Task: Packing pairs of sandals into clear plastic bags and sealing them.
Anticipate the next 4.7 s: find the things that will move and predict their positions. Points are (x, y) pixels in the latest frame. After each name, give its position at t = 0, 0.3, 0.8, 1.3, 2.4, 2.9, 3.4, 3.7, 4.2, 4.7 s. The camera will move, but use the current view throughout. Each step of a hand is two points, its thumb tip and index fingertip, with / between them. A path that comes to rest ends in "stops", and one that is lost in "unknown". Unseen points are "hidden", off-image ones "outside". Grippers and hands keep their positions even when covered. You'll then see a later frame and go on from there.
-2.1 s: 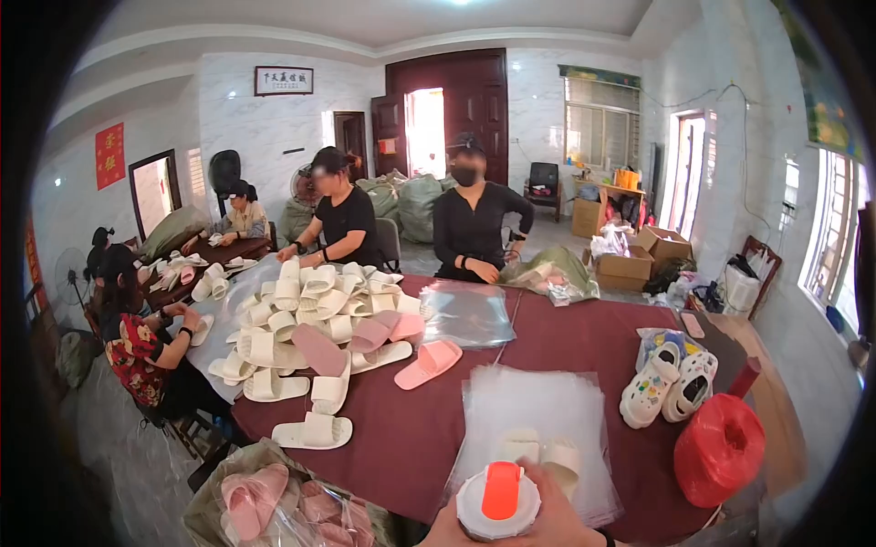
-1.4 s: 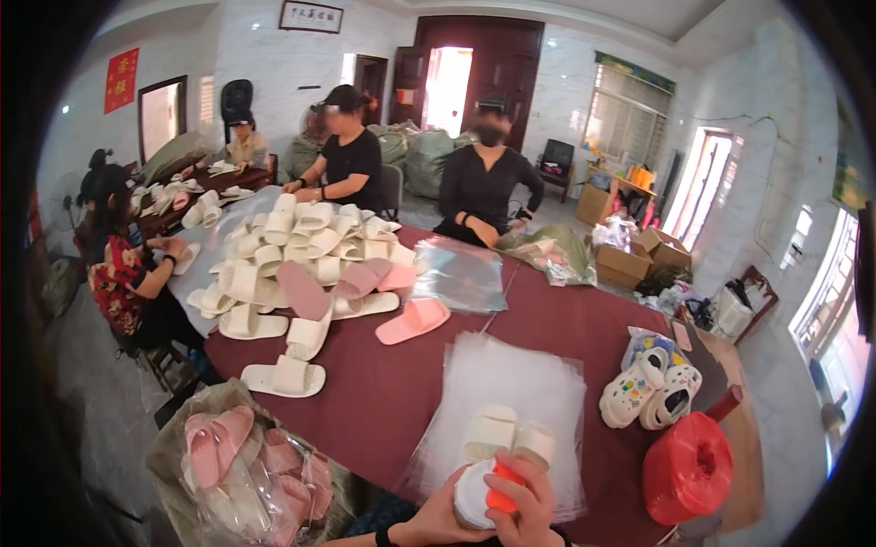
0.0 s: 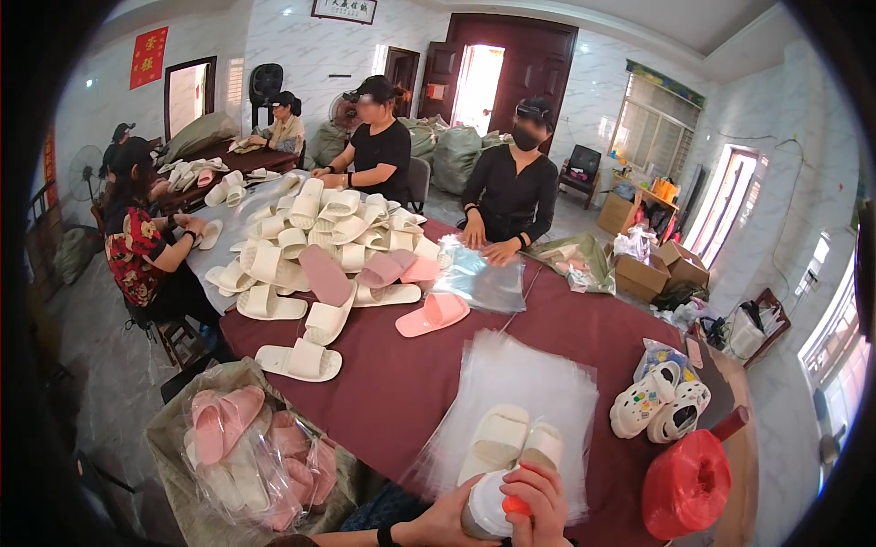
drink bottle with white lid and orange flip cap: (493, 506) (511, 514) (515, 512) (488, 461) (547, 515) (532, 514) (558, 474) (582, 474) (606, 465) (636, 466)
left hand: (498, 545)/(498, 479) (505, 545)/(507, 486) outside/(516, 490) (479, 514)/(469, 426) (485, 492)/(527, 453) (445, 467)/(500, 447) (514, 469)/(530, 417) (538, 480)/(551, 432) (564, 465)/(579, 423) (591, 463)/(642, 420)
right hand: (506, 509)/(508, 486) (584, 497)/(546, 491) (589, 446)/(554, 451) (520, 493)/(542, 476) (516, 497)/(537, 483) (513, 498)/(533, 482) (517, 494)/(537, 480) stops

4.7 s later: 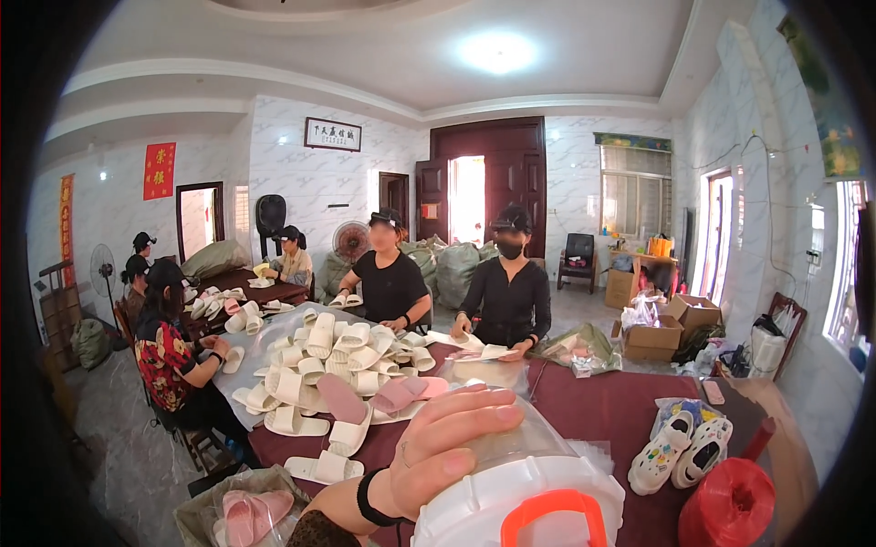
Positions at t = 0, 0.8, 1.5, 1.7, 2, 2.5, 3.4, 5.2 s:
drink bottle with white lid and orange flip cap: (520, 481) (519, 519) (518, 533) (514, 526) (512, 527) (512, 535) (519, 508) (529, 484)
left hand: (505, 488)/(482, 440) (497, 517)/(512, 465) (508, 534)/(503, 481) (496, 528)/(498, 481) (493, 527)/(489, 482) (490, 524)/(488, 476) (500, 510)/(494, 462) (509, 492)/(493, 463)

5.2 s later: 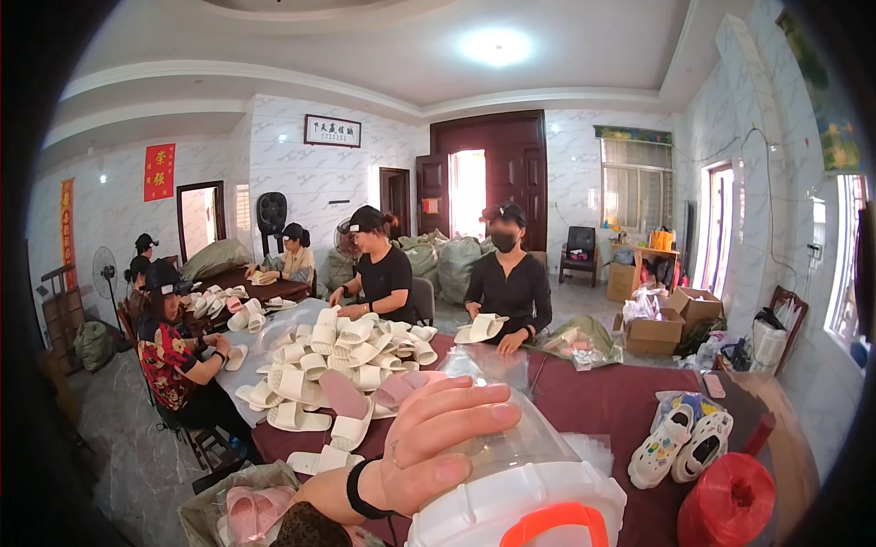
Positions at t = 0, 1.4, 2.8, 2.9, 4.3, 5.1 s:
drink bottle with white lid and orange flip cap: (517, 479) outside (778, 479) (787, 474) (776, 489) (776, 489)
pair of cream slide sandals: (548, 509) (548, 509) (548, 509) (548, 509) (548, 509) (569, 526)
left hand: (499, 486)/(477, 456) outside/(535, 536) outside/(519, 537) outside/(518, 537) outside/(510, 527) outside/(496, 523)
right hand: outside/(555, 546) outside/(546, 529) (764, 486)/(810, 454) (776, 477)/(819, 448) (644, 540)/(648, 530) (574, 526)/(584, 533)

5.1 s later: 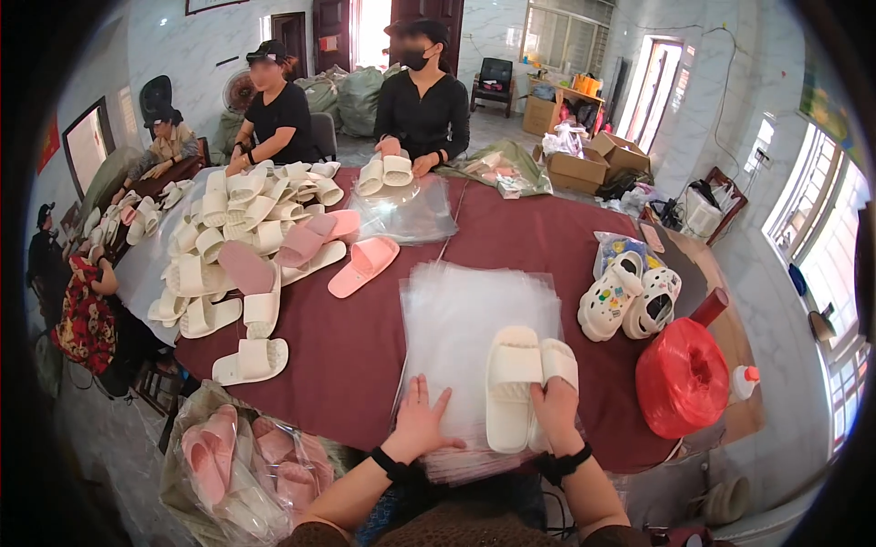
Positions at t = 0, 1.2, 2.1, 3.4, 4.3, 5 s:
pair of cream slide sandals: (528, 387) (523, 449) (507, 437) (503, 409) (487, 394) (515, 294)
clear plastic bag: (479, 349) (488, 364) (491, 369) (478, 367) (488, 374) (505, 312)
left hand: (463, 446)/(446, 389) (458, 406)/(462, 398) (461, 407)/(480, 389) (471, 412)/(480, 411) (427, 420)/(419, 393) (412, 291)/(424, 280)
right hand: (532, 385)/(543, 392) (540, 450)/(541, 441) (512, 438)/(524, 437) (502, 410)/(514, 411) (509, 433)/(517, 409) (609, 296)/(597, 285)

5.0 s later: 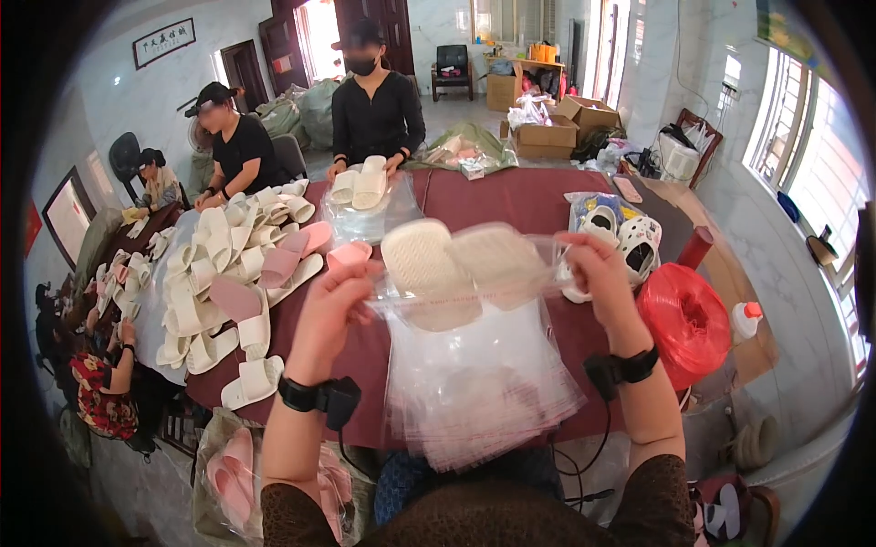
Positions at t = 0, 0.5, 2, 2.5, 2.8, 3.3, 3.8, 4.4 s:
pair of cream slide sandals: (465, 271) (477, 272) hidden hidden hidden (472, 354) (470, 353) (463, 358)
clear plastic bag: (468, 290) (468, 280) hidden hidden hidden (467, 346) (472, 353) (463, 353)
left hand: (365, 287)/(377, 274) (358, 219)/(371, 217) (424, 431)/(402, 396) (449, 414)/(448, 398) (449, 400)/(450, 389) (431, 403)/(429, 396) (422, 369)/(421, 371) (431, 382)/(404, 367)
right hand: (569, 255)/(556, 246) (567, 207)/(557, 194) unknown

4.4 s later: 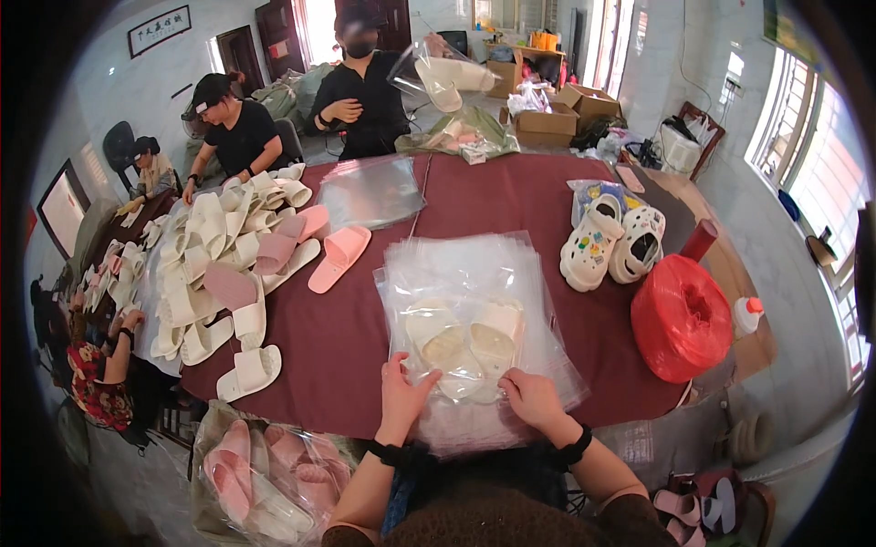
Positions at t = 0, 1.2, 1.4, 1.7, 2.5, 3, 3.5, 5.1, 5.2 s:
pair of cream slide sandals: (465, 347) (347, 359) (214, 443) (253, 509) (255, 520) (236, 504) (256, 520) (299, 516) (300, 517)
clear plastic bag: (465, 342) (350, 350) (218, 442) (259, 503) (253, 509) (240, 503) (253, 519) (296, 521) (298, 522)
left hand: (433, 373)/(404, 357) (378, 428)/(361, 396) (243, 493)/(210, 477) (284, 523)/(250, 513) (298, 536)/(285, 537) (227, 522)/(226, 527) (259, 535)/outside (260, 545)/outside outside
right hand: (500, 385)/(504, 384) (516, 391)/(514, 359) (510, 389)/(510, 362) (510, 387)/(508, 360) (497, 389)/(498, 360) (496, 389)/(497, 362) (494, 390)/(495, 365) stops

